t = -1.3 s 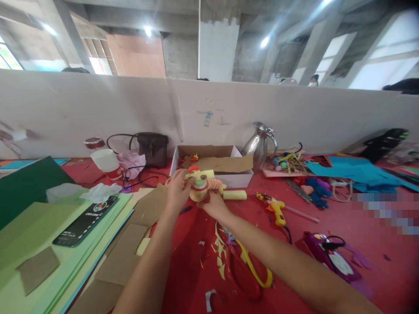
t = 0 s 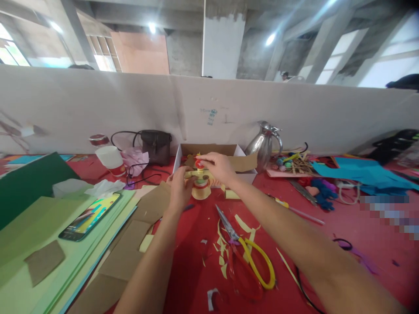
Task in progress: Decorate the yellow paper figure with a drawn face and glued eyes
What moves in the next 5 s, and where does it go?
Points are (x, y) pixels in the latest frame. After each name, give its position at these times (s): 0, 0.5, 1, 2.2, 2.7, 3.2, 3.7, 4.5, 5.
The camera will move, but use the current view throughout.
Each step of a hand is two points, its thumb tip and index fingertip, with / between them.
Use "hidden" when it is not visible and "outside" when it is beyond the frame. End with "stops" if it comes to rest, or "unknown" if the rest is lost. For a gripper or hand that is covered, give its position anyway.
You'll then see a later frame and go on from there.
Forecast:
left hand: (193, 177)/(194, 172) (194, 178)/(193, 170) (194, 177)/(193, 169) (194, 178)/(194, 171) (195, 178)/(194, 169) (193, 177)/(194, 169) (193, 176)/(193, 168) (193, 175)/(194, 167) (198, 200)/(194, 195)
right hand: (200, 163)/(193, 161) (203, 161)/(194, 157) (207, 161)/(198, 154) (201, 165)/(195, 160) (203, 163)/(196, 156) (204, 163)/(197, 158) (211, 165)/(203, 161) (212, 174)/(207, 165) (210, 174)/(206, 168)

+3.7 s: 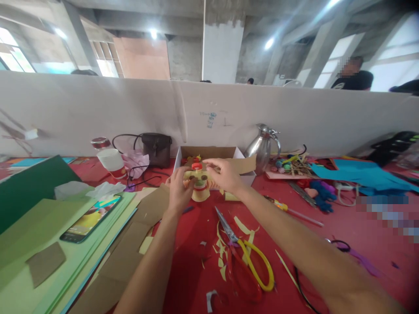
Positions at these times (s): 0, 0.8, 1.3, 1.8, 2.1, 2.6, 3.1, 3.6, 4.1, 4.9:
left hand: (192, 178)/(192, 171) (193, 177)/(194, 169) (197, 202)/(194, 197) (206, 193)/(198, 192) (206, 193)/(198, 194) (207, 194)/(199, 193) (207, 193)/(197, 192) (206, 194)/(197, 193) stops
right hand: (210, 168)/(202, 163) (211, 176)/(207, 167) (209, 176)/(205, 171) (209, 175)/(205, 171) (208, 176)/(204, 172) (210, 176)/(206, 170) (213, 175)/(209, 169) (208, 179)/(206, 168) (209, 182)/(207, 171) (209, 179)/(205, 173)

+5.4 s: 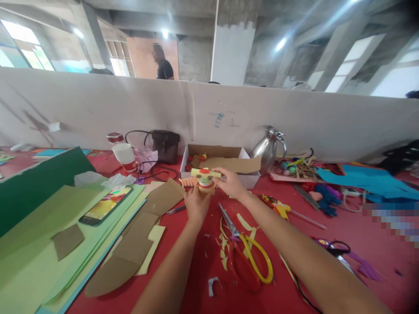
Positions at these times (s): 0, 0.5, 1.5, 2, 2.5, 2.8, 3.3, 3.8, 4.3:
left hand: (211, 193)/(203, 191) (200, 198)/(200, 197) (205, 196)/(197, 193) (208, 195)/(197, 190) (208, 195)/(199, 191) (207, 195)/(199, 192) (208, 194)/(198, 191) (207, 194)/(197, 190) (202, 200)/(196, 196)

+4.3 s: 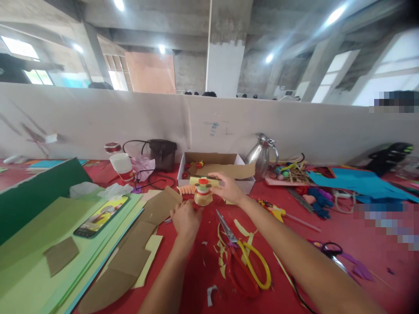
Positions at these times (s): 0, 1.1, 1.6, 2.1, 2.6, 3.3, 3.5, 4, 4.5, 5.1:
left hand: (199, 207)/(193, 203) (205, 202)/(197, 201) (205, 202)/(197, 200) (205, 202)/(197, 201) (205, 202)/(196, 199) (205, 202)/(196, 199) (204, 202)/(196, 199) (205, 202)/(196, 198) (199, 208)/(192, 201) (197, 223)/(199, 224)
right hand: (210, 189)/(207, 176) (203, 177)/(202, 180) (205, 175)/(202, 174) (208, 178)/(204, 173) (203, 176)/(203, 177) (203, 175)/(202, 177) (205, 177)/(204, 177) (220, 176)/(219, 172) (231, 209)/(231, 201) (234, 219)/(231, 219)

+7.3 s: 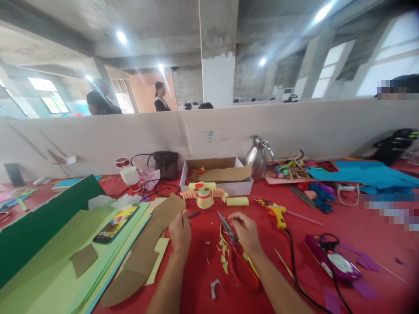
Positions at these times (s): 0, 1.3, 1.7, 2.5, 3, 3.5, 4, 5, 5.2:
left hand: (185, 211)/(190, 217) (192, 216)/(195, 208) (194, 218)/(198, 208) (206, 221)/(208, 206) (207, 222)/(209, 207) (206, 222)/(208, 208) (205, 222)/(208, 208) (206, 206)/(202, 186) (203, 213)/(199, 193)
right hand: (233, 219)/(230, 220) (203, 186)/(201, 181) (204, 178)/(205, 178) stops

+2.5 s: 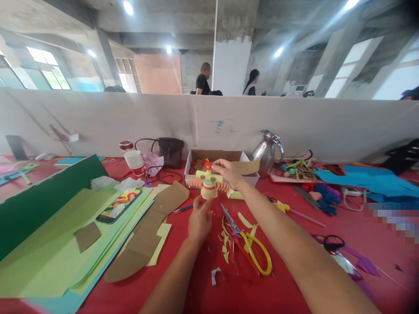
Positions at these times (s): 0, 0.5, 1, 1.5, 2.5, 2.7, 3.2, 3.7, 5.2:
left hand: (209, 212)/(212, 198) (209, 213)/(213, 199) (208, 213)/(212, 199) (208, 213)/(211, 199) (211, 197)/(208, 177) (207, 203)/(204, 183) (206, 209)/(211, 191) stops

